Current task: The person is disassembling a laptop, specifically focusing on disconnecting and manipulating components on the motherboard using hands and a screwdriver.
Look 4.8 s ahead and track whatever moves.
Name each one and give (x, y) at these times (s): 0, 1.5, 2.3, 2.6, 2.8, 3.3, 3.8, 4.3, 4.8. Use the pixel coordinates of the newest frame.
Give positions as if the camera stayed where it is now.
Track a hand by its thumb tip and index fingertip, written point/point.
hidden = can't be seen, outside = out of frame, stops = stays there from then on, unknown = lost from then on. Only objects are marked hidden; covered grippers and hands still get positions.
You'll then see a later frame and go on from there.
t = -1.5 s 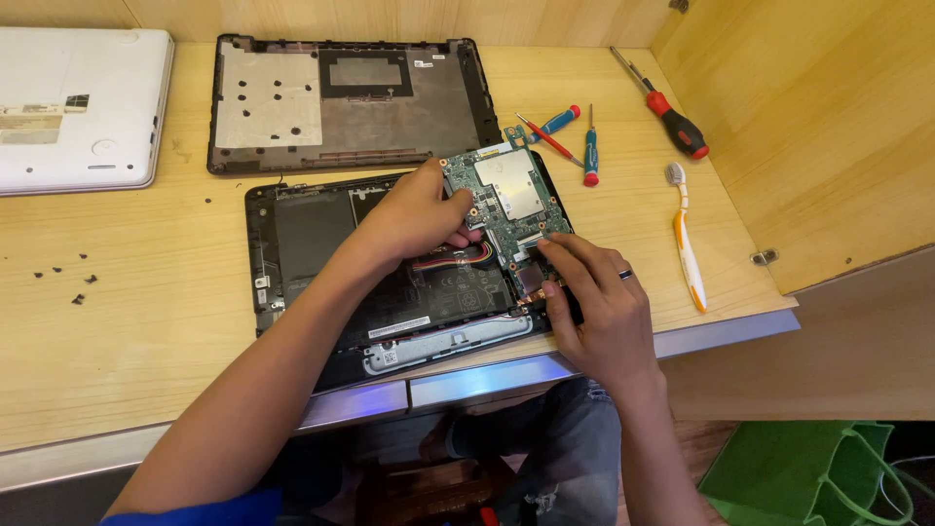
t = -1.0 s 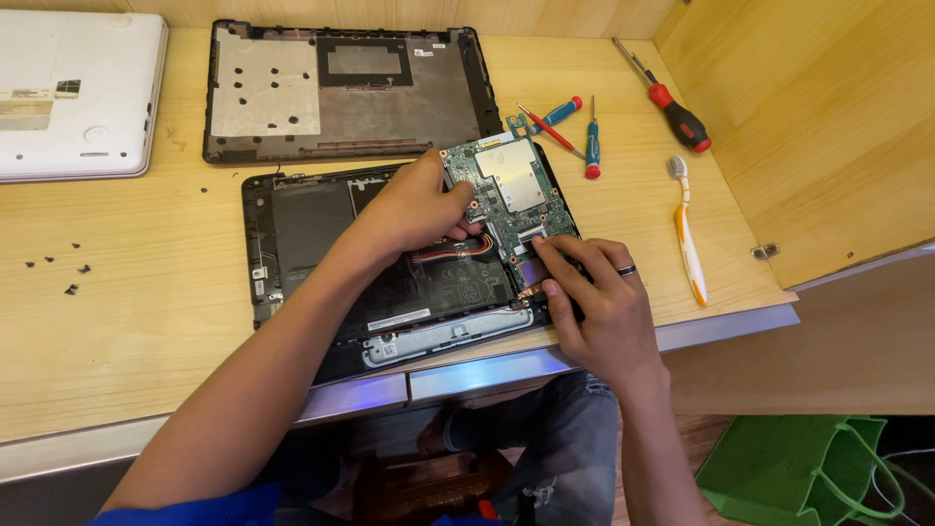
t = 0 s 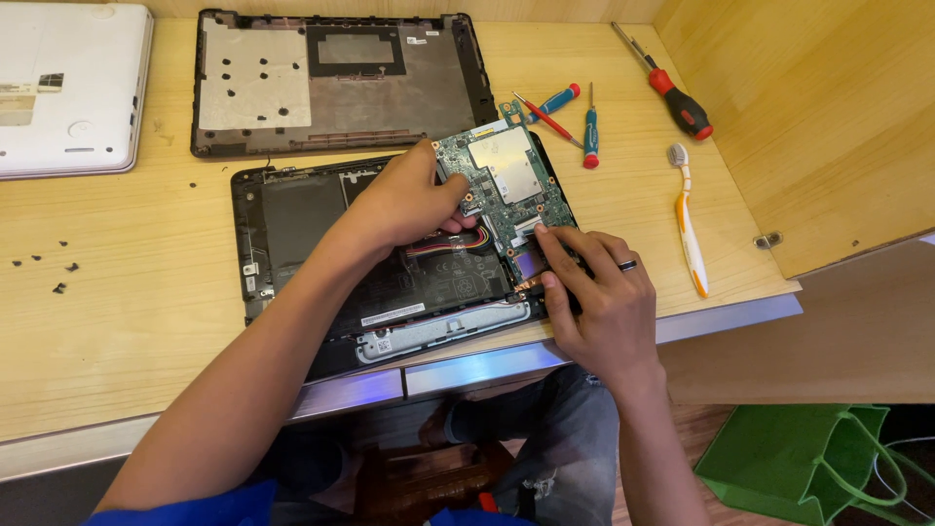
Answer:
left hand: (459, 182)/(453, 182) (462, 186)/(449, 182) (459, 186)/(438, 175) (459, 185)/(437, 173) (460, 185)/(434, 171) (458, 185)/(432, 170) (458, 185)/(434, 171) (459, 185)/(434, 167) (460, 180)/(449, 174)
right hand: (546, 272)/(535, 232) (549, 276)/(532, 245) (550, 273)/(535, 231) (532, 291)/(530, 230) (528, 287)/(533, 229) (533, 285)/(533, 237) (537, 277)/(531, 236) (538, 279)/(532, 232) (572, 244)/(570, 190)

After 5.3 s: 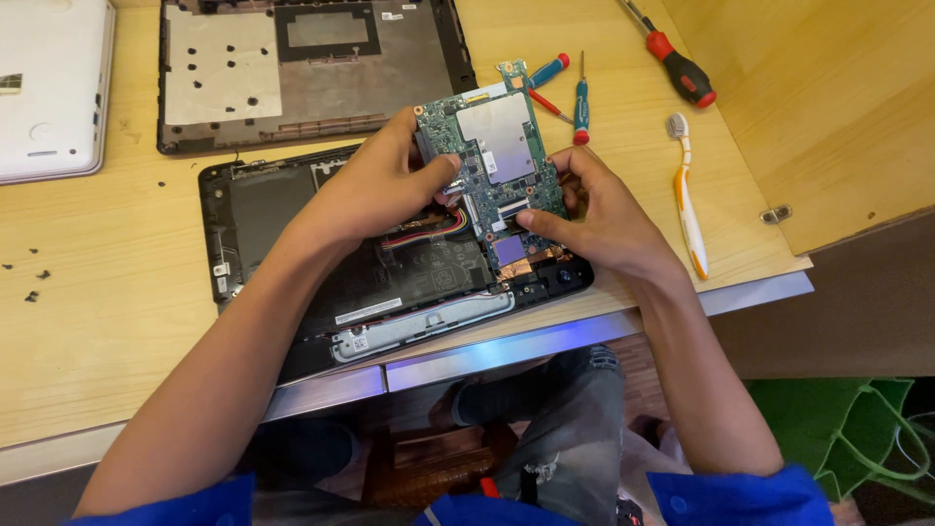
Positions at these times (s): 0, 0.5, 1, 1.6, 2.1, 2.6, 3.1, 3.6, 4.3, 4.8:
green laptop motherboard: (494, 167) (510, 164) (513, 167) (515, 166) (518, 166) (517, 169) (512, 169) (507, 181) (504, 186) (506, 193)
left hand: (453, 159)/(446, 148) (505, 216)/(435, 99) (510, 213)/(426, 94) (516, 211)/(432, 90) (518, 224)/(436, 89) (520, 214)/(440, 98) (494, 171)/(449, 100) (457, 176)/(429, 131) (451, 178)/(425, 133) (455, 187)/(425, 138)
right hand: (524, 231)/(536, 192) (520, 209)/(529, 181) (530, 214)/(532, 179) (538, 213)/(531, 176) (535, 212)/(538, 180) (532, 216)/(533, 178) (541, 193)/(530, 149) (547, 205)/(549, 152) (545, 219)/(549, 157) (549, 226)/(547, 161)

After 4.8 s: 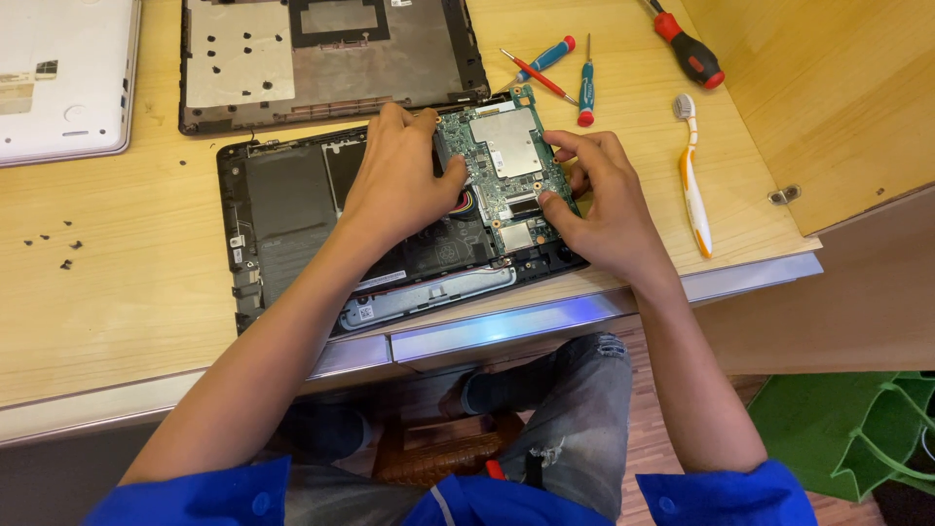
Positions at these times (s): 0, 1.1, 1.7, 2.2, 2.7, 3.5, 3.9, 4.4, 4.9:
left hand: (457, 163)/(429, 116) (459, 164)/(440, 128) (458, 162)/(439, 127) (461, 175)/(441, 128) (461, 149)/(438, 94) (458, 163)/(437, 116) (480, 188)/(440, 121) (459, 184)/(445, 117) (444, 172)/(441, 130)
right hand: (549, 201)/(547, 136) (548, 210)/(529, 176) (530, 230)/(526, 181) (529, 227)/(540, 155) (541, 214)/(553, 141) (550, 224)/(559, 138) (580, 201)/(574, 136) (563, 213)/(563, 146) (537, 230)/(542, 148)

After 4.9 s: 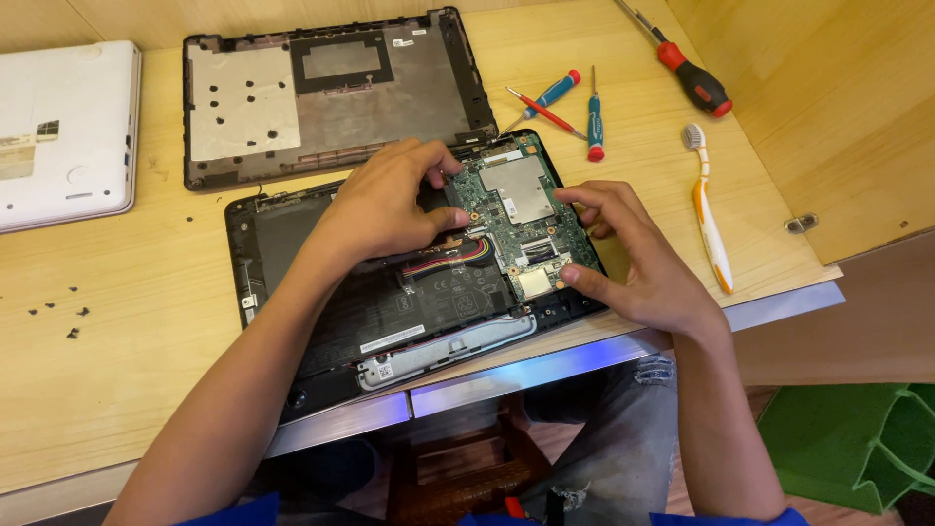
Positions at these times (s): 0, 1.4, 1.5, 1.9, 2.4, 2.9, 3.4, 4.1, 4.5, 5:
left hand: (458, 220)/(453, 176) (487, 269)/(475, 260) (483, 269)/(476, 258) (483, 258)/(472, 256) (484, 265)/(484, 242) (504, 266)/(495, 258) (488, 260)/(506, 231) (470, 238)/(486, 236) (475, 237)/(473, 237) (478, 245)/(474, 260)
right hand: (558, 279)/(560, 196) (538, 278)/(535, 255) (537, 277)/(539, 248) (534, 274)/(533, 236) (560, 243)/(551, 192) (558, 251)/(519, 131) (562, 252)/(505, 133) stops

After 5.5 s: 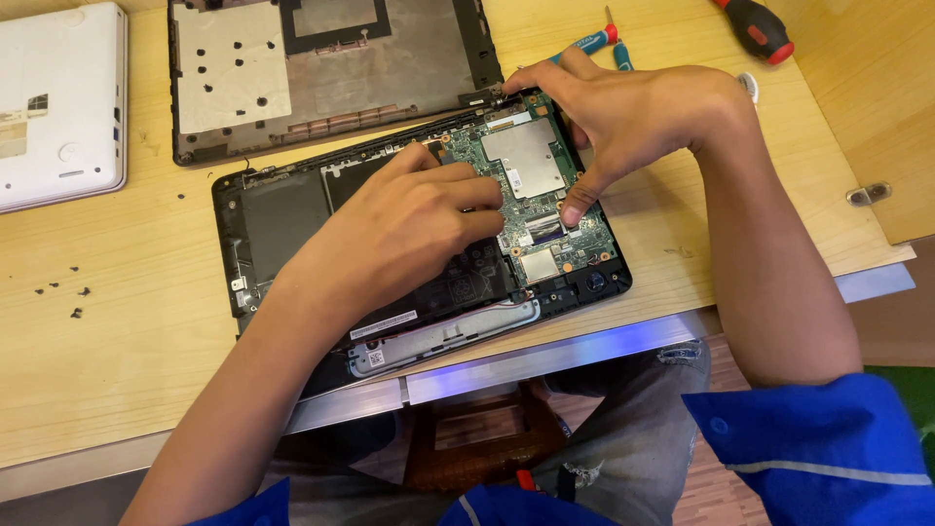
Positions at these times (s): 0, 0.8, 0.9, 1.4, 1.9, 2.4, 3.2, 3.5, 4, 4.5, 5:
left hand: (468, 226)/(460, 243) (477, 216)/(480, 212) (466, 213)/(468, 206) (451, 209)/(454, 180) (460, 199)/(463, 208) (470, 212)/(471, 218) (446, 227)/(454, 245) (450, 230)/(450, 231) (447, 248)/(450, 243) (443, 204)/(460, 193) (441, 185)/(452, 173)
right hand: (574, 228)/(508, 92) (543, 190)/(507, 94) (542, 191)/(507, 94) (541, 163)/(510, 118) (538, 159)/(509, 118) (534, 158)/(509, 115) (489, 169)/(478, 167) (504, 119)/(491, 112) (509, 116)/(494, 112) (527, 98)/(512, 94) (526, 104)/(512, 100)

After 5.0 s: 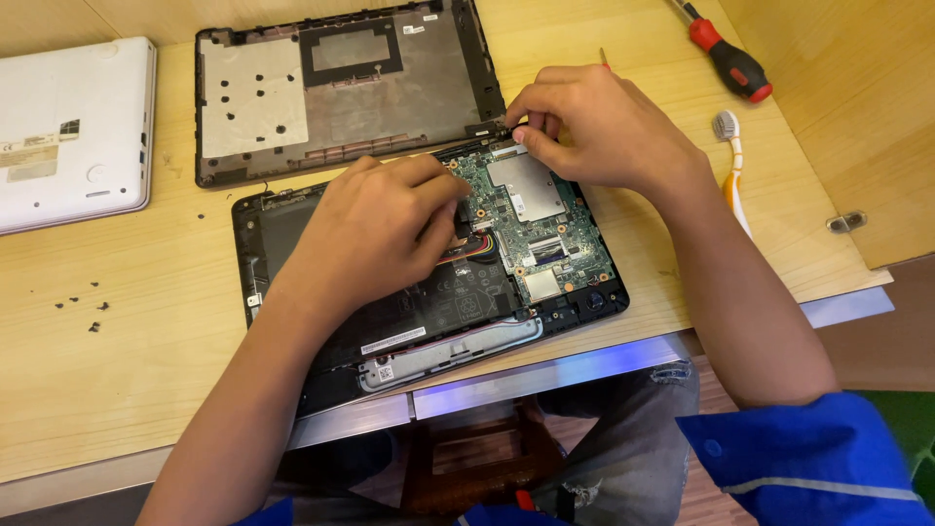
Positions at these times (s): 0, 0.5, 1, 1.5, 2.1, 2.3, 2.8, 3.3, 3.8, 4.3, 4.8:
left hand: (450, 207)/(461, 196) (359, 159)/(376, 156) (333, 156)/(347, 154) (340, 160)/(350, 157) (345, 162)/(354, 157) (344, 163)/(354, 156) (337, 163)/(354, 159) (338, 164)/(352, 159) (335, 164)/(356, 157) (331, 172)/(354, 158) (326, 176)/(355, 156)
right hand: (528, 135)/(516, 131) (518, 135)/(508, 135) (502, 184)/(476, 147) (485, 249)/(444, 148) (487, 255)/(443, 150) (488, 253)/(445, 154) (489, 250)/(450, 162) (499, 245)/(446, 155) (488, 248)/(450, 166) (500, 244)/(452, 166) (481, 248)/(468, 175)

